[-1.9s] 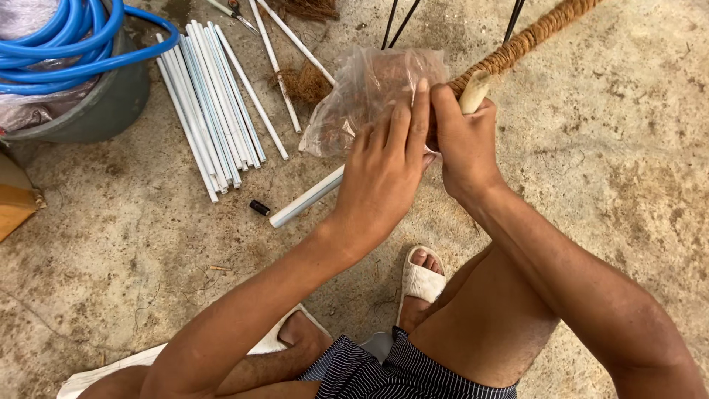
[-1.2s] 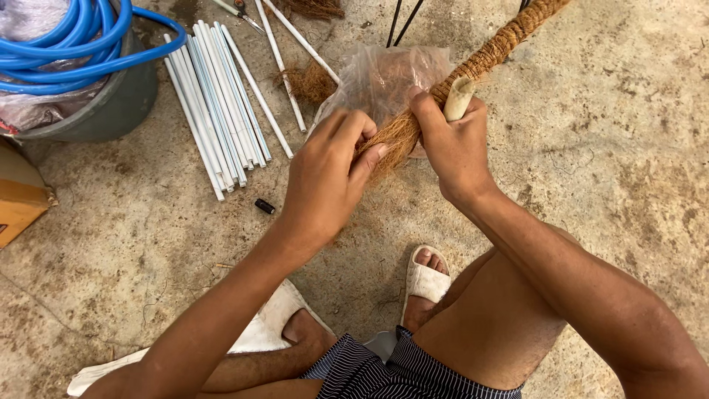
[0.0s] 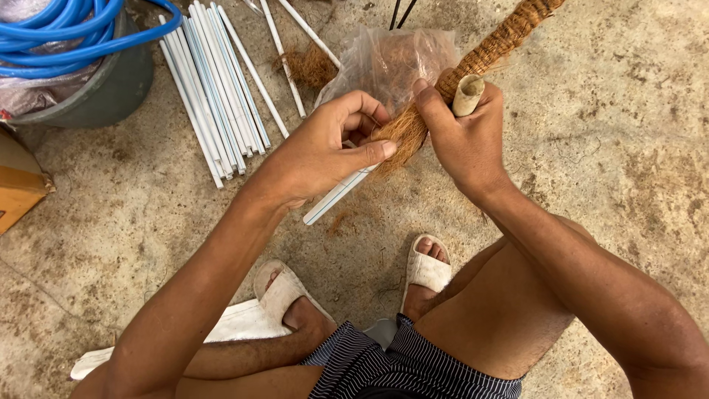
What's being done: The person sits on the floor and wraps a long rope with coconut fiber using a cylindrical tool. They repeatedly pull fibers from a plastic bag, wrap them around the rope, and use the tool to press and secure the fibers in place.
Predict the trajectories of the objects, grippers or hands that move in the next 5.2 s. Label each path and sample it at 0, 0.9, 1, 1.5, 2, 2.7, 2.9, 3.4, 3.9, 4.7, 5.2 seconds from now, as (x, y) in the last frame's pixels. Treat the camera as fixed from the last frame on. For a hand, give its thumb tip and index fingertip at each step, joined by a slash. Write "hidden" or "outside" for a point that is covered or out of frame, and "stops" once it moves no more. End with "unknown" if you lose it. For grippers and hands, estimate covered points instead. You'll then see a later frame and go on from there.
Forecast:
white pipe wrapped in coconut fiber: (445, 89) (456, 88) (455, 88) (457, 89) (457, 92) (455, 98) (456, 101) stops
cream tube spool of black thread: (465, 103) (480, 102) (479, 103) (478, 104) (484, 98) (473, 116) stops
left hand: (392, 151)/(387, 128) (392, 138)/(378, 116) (394, 157)/(378, 127) (400, 156)/(403, 141) (388, 158)/(405, 151) (402, 145)/(397, 142) (402, 162)/(397, 139) (400, 168)/(379, 134) (424, 164)/(414, 171) (424, 154)/(416, 178) (422, 154)/(415, 171)
right hand: (422, 88)/(432, 122) (433, 85)/(438, 118) (433, 84)/(441, 117) (434, 85)/(442, 120) (438, 83)/(447, 113) (426, 98)/(438, 133) (427, 102)/(438, 136) (426, 103)/(439, 137) (427, 107)/(438, 134) (428, 105)/(432, 129) (446, 101)/(437, 128)

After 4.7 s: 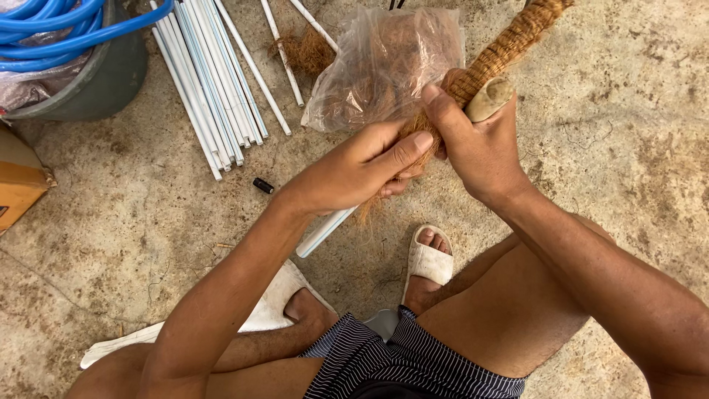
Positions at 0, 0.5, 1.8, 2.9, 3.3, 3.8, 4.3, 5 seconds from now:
white pipe wrapped in coconut fiber: (460, 89) (456, 91) (467, 87) (454, 86) (459, 91) (460, 89) (451, 148) (450, 266)
cream tube spool of black thread: (485, 106) (481, 103) (483, 113) (469, 111) (474, 114) (478, 115) (452, 211) (435, 188)
left hand: (425, 144)/(418, 168) (422, 145)/(416, 161) (423, 155)/(415, 121) (416, 148)/(406, 114) (424, 158)/(414, 121) (419, 153)/(411, 136) (399, 185)/(390, 172) (357, 269)/(367, 255)
right hand: (429, 91)/(433, 117) (448, 86)/(440, 115) (455, 96)/(456, 113) (437, 112)/(453, 111) (411, 118)/(424, 131) (445, 110)/(445, 148) (442, 209)/(445, 207) (440, 239)/(424, 237)

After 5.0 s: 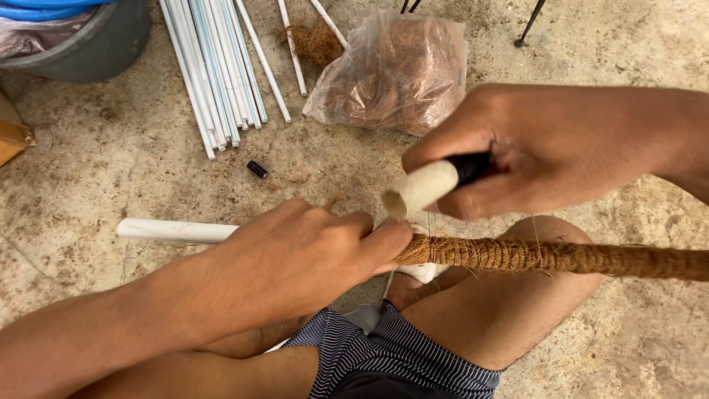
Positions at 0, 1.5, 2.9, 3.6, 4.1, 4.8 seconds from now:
white pipe wrapped in coconut fiber: (454, 252) (382, 137) (394, 131) (392, 124) (453, 237) (436, 262)
cream tube spool of black thread: (452, 174) (421, 193) (410, 153) (384, 198) (400, 226) (419, 182)
left hand: (365, 251)/(375, 239) (341, 173)/(367, 118) (335, 196)/(355, 134) (347, 179)/(349, 159) (360, 242)/(370, 209) (365, 281)/(349, 254)
right hand: (454, 220)/(436, 220) (399, 186)/(394, 191) (401, 161)/(397, 186) (369, 189)/(384, 188) (401, 252)/(365, 240) (417, 225)/(397, 220)

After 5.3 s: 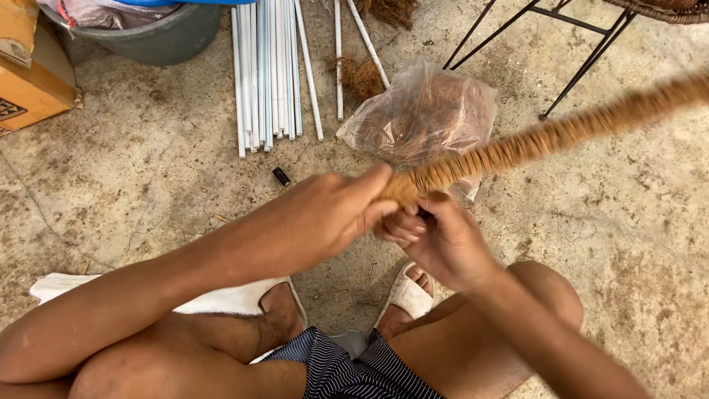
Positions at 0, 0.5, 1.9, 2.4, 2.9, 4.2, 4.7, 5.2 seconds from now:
white pipe wrapped in coconut fiber: (443, 173) (439, 150) (458, 245) (458, 306) (430, 135) (458, 81) (433, 104) (437, 100)
cream tube spool of black thread: (424, 208) (427, 211) (434, 211) (446, 233) (432, 164) (459, 111) (447, 123) (451, 119)
left hand: (394, 208)/(382, 210) (388, 197)/(371, 198) (384, 269)/(344, 279) (377, 314)/(366, 299) (381, 184)/(406, 190) (436, 138)/(418, 88) (406, 146)/(395, 131) (411, 136)/(399, 136)
right hand: (417, 190)/(413, 219) (406, 204)/(406, 213) (427, 255)/(411, 248) (426, 269)/(422, 279) (423, 148)/(400, 163) (427, 95)/(428, 135) (412, 121)/(424, 146) (420, 104)/(416, 140)

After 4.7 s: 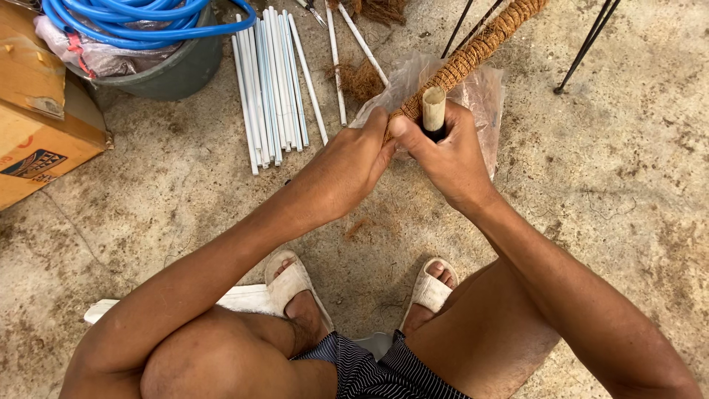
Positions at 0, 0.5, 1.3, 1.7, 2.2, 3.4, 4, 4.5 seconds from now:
white pipe wrapped in coconut fiber: (419, 102) (421, 98) (422, 184) (444, 252) (445, 310) (410, 107) (405, 150) (422, 213)
cream tube spool of black thread: (434, 120) (436, 116) (427, 215) (431, 222) (447, 236) (419, 150) (409, 164) (418, 214)
left hand: (396, 148)/(386, 133) (396, 138)/(388, 138) (385, 207)/(374, 201) (393, 279)/(357, 262) (392, 323)/(379, 286) (389, 144)/(383, 140) (368, 169)/(373, 151) (376, 236)/(377, 222)
right hand: (397, 122)/(415, 145) (402, 104)/(404, 140) (423, 209)/(412, 201) (429, 263)/(411, 249) (440, 277)/(425, 277) (398, 150)/(390, 154) (400, 181)/(398, 165) (421, 246)/(423, 246)

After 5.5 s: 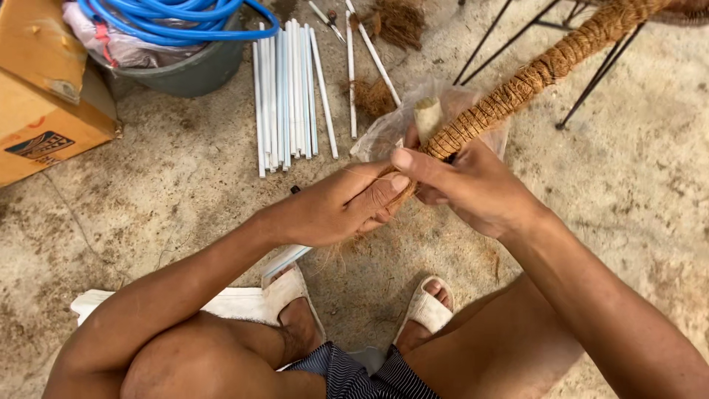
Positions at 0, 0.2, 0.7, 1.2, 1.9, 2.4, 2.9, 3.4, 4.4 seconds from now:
white pipe wrapped in coconut fiber: (449, 142) (462, 164) (520, 184) (594, 211) (603, 189) (577, 263) (478, 314) (475, 304) (480, 303)
cream tube spool of black thread: (435, 133) (447, 145) (524, 171) (591, 193) (589, 175) (563, 249) (494, 323) (488, 311) (493, 302)
small tuft of coconut fiber: (379, 224) (379, 224) (379, 224) (379, 224) (393, 212) (454, 112) (397, 284) (415, 280) hidden
left hand: (399, 183)/(416, 196) (422, 199)/(408, 223) (503, 177)/(479, 220) (359, 222)/(346, 210) (348, 248)/(342, 228) (339, 187)/(345, 200) (383, 261)/(385, 251) (406, 248)/(398, 241) (439, 287)/(452, 280)
right hand: (402, 162)/(422, 190) (418, 170)/(427, 199) (496, 164)/(489, 186) (566, 199)/(580, 222) (562, 171)/(563, 192) (528, 264)/(543, 271) (444, 303)/(470, 310) (433, 307)/(472, 299) (442, 298)/(471, 294)

